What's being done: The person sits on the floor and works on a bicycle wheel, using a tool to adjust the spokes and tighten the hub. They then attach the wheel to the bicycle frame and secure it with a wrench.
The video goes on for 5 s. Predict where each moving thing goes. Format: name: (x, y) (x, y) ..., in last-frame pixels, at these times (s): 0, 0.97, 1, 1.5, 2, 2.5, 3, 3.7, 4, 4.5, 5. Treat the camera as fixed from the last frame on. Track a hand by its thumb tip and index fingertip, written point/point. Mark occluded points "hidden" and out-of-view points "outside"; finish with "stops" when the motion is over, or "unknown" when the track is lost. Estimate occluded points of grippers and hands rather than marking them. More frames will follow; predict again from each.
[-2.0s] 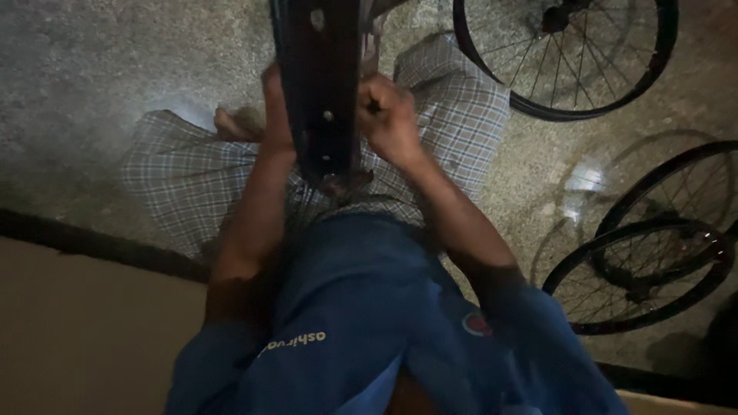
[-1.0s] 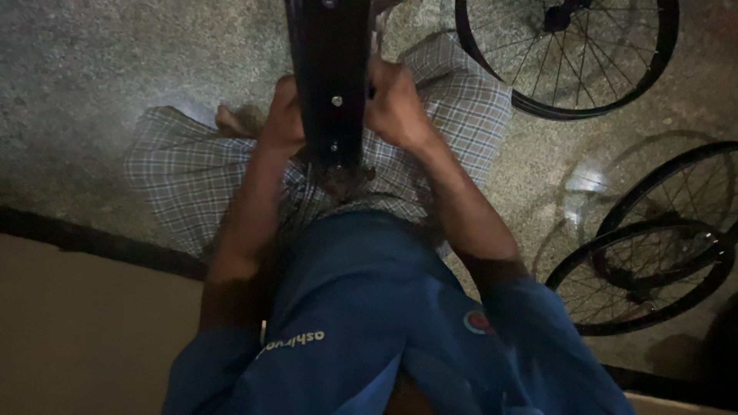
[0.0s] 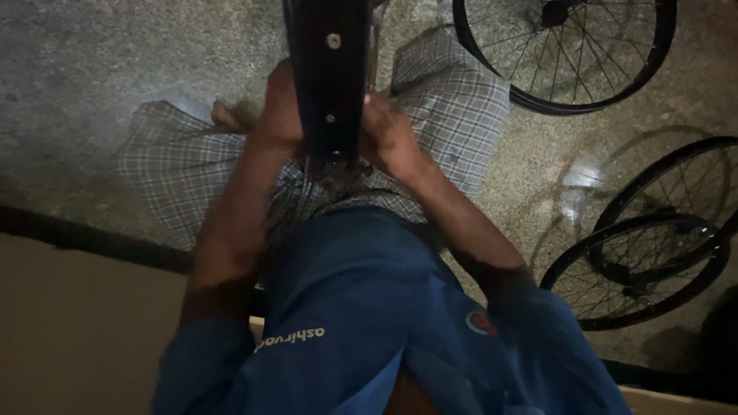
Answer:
black bicycle wheel: (331, 71) (357, 65) (354, 65) (340, 62) (311, 69) (330, 68) (328, 70) (345, 70) (329, 70) (329, 70) (337, 66)
metal ring spoke wrench: (368, 100) (372, 101) (373, 101) (376, 102) (358, 68) (374, 74) (373, 80) (370, 91) (368, 95) (366, 103) hidden
left hand: (347, 91)/(343, 79) (345, 39)/(343, 32) (345, 40)/(343, 32) (346, 86)/(332, 64) (323, 86)/(325, 78) (329, 74)/(325, 58) (343, 86)/(338, 72) (353, 75)/(339, 54) (325, 97)/(331, 94) (350, 95)/(340, 84) (335, 118)/(337, 104)
right hand: (358, 125)/(346, 105) (375, 119)/(365, 104) (378, 114)/(367, 101) (359, 108)/(344, 91) (356, 69)/(351, 49) (352, 62)/(349, 62) (355, 72)/(352, 72) (368, 96)/(357, 93) (348, 134)/(353, 120) (351, 128)/(361, 131) (353, 148)/(360, 147)

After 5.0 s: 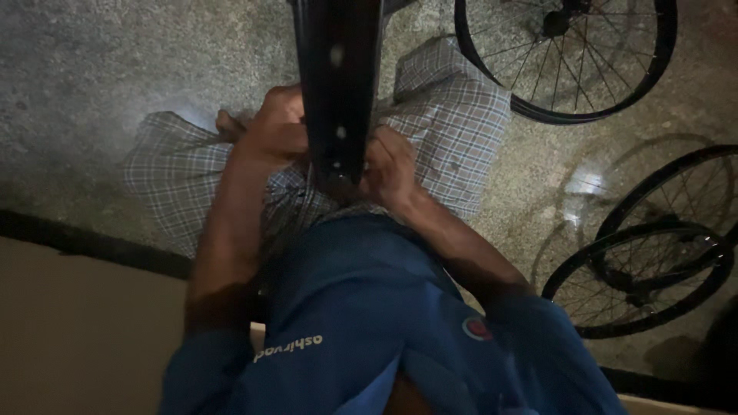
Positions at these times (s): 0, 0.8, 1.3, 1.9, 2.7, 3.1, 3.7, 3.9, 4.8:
black bicycle wheel: (339, 78) (354, 77) (361, 72) (341, 77) (320, 77) (318, 79) (336, 80) (333, 78) (322, 80)
left hand: (337, 130)/(338, 116) (340, 133)/(345, 101) (339, 139)/(349, 83) (346, 55)/(347, 61) (339, 94)/(339, 81) (314, 87)/(319, 65) (345, 103)/(341, 88) (344, 98)/(339, 90) (350, 129)/(351, 110)
right hand: (355, 158)/(362, 157) (346, 163)/(355, 153) (347, 172)/(352, 159) (361, 135)/(359, 128) (375, 101)/(365, 82) (354, 86)/(355, 75) (369, 110)/(365, 112) (361, 141)/(356, 118) (360, 139)/(354, 134)

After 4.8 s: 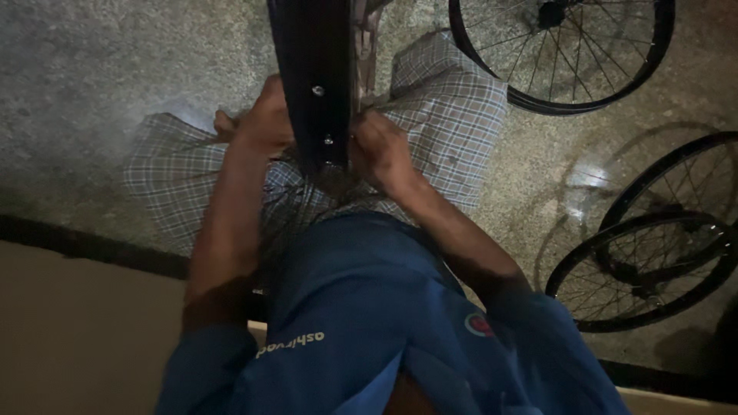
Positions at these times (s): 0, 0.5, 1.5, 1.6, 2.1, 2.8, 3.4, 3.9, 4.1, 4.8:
black bicycle wheel: (315, 75) (328, 77) (325, 64) (325, 62) (320, 67) (322, 67) (317, 68) (320, 69) (313, 70) (310, 72)
metal ring spoke wrench: hidden hidden (411, 58) (409, 62) (381, 87) (369, 94) (371, 100) (365, 106) (362, 109) (356, 114)
left hand: (344, 123)/(345, 104) (322, 103)/(330, 102) (282, 102)/(285, 100) (279, 92)/(283, 90) (302, 9)/(303, 8) (304, 5)/(303, 5) (300, 4)/(308, 4) (302, 4)/(305, 5) (299, 0)/(305, 4) (303, 6)/(310, 12)
right hand: (355, 134)/(349, 128) (355, 138)/(351, 131) (413, 70)/(415, 33) (420, 67)/(416, 35) (394, 83)/(391, 70) (378, 97)/(375, 79) (369, 119)/(362, 115) (364, 121)/(358, 115) (358, 127)/(354, 118) (349, 127)/(345, 122)

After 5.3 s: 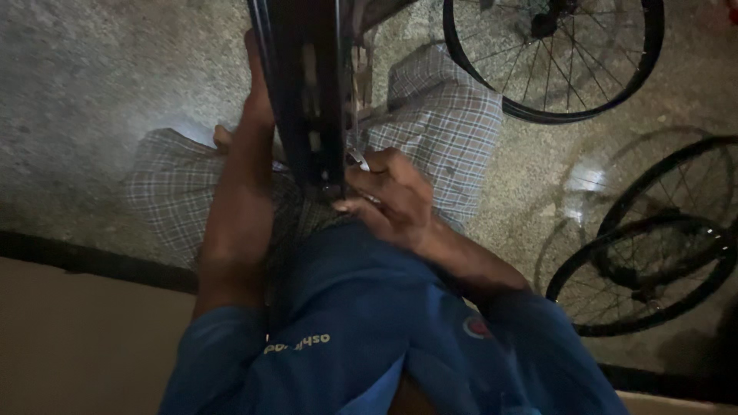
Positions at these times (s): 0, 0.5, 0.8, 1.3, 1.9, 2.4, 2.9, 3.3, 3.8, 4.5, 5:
black bicycle wheel: (302, 86) (306, 85) (308, 89) (312, 84) (337, 65) (300, 43) (268, 17) outside outside outside outside
metal ring spoke wrench: (359, 159) (370, 94) (354, 91) (353, 104) (345, 118) (334, 134) hidden hidden hidden (288, 45) outside
left hand: (300, 27)/(311, 34) (301, 52)/(295, 36) (325, 107)/(329, 99) (329, 116)/(336, 112) (285, 162)/(312, 152) (298, 192)/(300, 155) (271, 122)/(253, 120) (189, 66)/(182, 38) (220, 56)/(212, 53) (224, 129)/(219, 97) (219, 135)/(221, 95)
right hand: (339, 199)/(352, 175) (375, 98)/(377, 70) (356, 93)/(350, 76) (352, 103)/(336, 93) (342, 140)/(328, 136) (331, 133)/(316, 125) (306, 135)/(264, 99) (228, 60)/(260, 55) (245, 48)/outside (267, 52)/(252, 30) (301, 9)/outside

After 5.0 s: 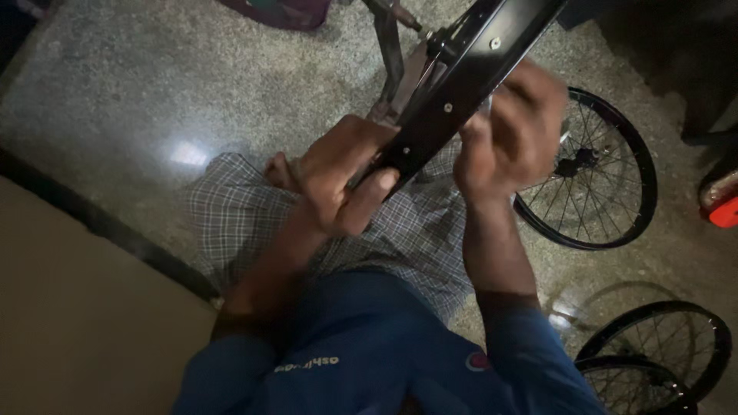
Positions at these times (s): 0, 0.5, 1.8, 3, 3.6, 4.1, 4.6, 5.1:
black bicycle wheel: (467, 75) (460, 84) (460, 82) (471, 77) (468, 79) (471, 80) (502, 88) (475, 111)
metal ring spoke wrench: (487, 106) (435, 155) hidden (487, 115) hidden hidden hidden hidden
left hand: (394, 171)/(399, 147) (403, 152)/(405, 127) (372, 124)/(393, 90) (401, 163)/(399, 139) (406, 156)/(401, 119) (411, 157)/(410, 128) (444, 167)/(437, 146) (438, 170)/(432, 137)
right hand: (474, 115)/(483, 97) (423, 154)/(426, 144) (396, 120)/(419, 91) (464, 120)/(474, 122) (419, 143)/(414, 116) (398, 149)/(423, 137) (439, 133)/(446, 111) (430, 152)/(429, 141)

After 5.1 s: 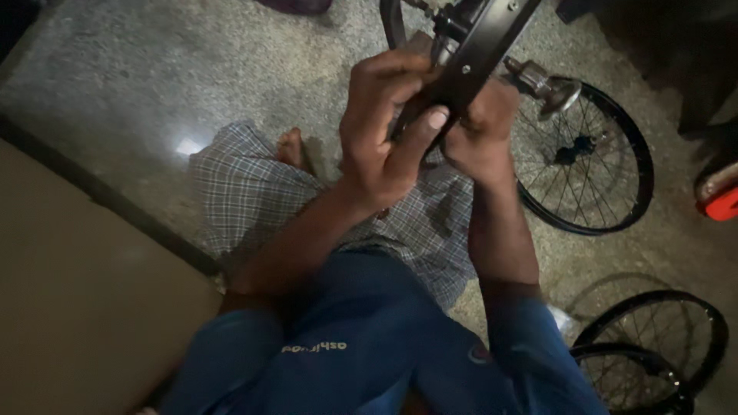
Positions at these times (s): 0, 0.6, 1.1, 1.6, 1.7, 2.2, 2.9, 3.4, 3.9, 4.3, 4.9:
black bicycle wheel: (473, 58) (465, 64) (472, 76) (429, 104) (431, 105) (438, 107) (442, 109) (440, 112) (439, 113) (440, 114) (446, 102)
metal ring spoke wrench: hidden hidden (495, 129) (457, 145) (448, 147) (449, 135) hidden hidden hidden hidden hidden
left hand: (436, 113)/(431, 80) (422, 135)/(415, 89) (469, 78)/outside (370, 130)/(373, 131) (369, 143)/(371, 137) (367, 164)/(373, 139) (377, 167)/(384, 138) (380, 175)/(387, 140) (382, 171)/(389, 145) (387, 170)/(393, 146) (383, 174)/(378, 152)
right hand: (430, 105)/(429, 95) (402, 126)/(430, 113) (479, 147)/(486, 143) (458, 147)/(462, 134) (446, 146)/(449, 137) (434, 124)/(438, 126) (437, 130)/(436, 134) (435, 130)/(437, 131) (438, 130)/(438, 128) (438, 129)/(439, 128) (432, 124)/(439, 127)

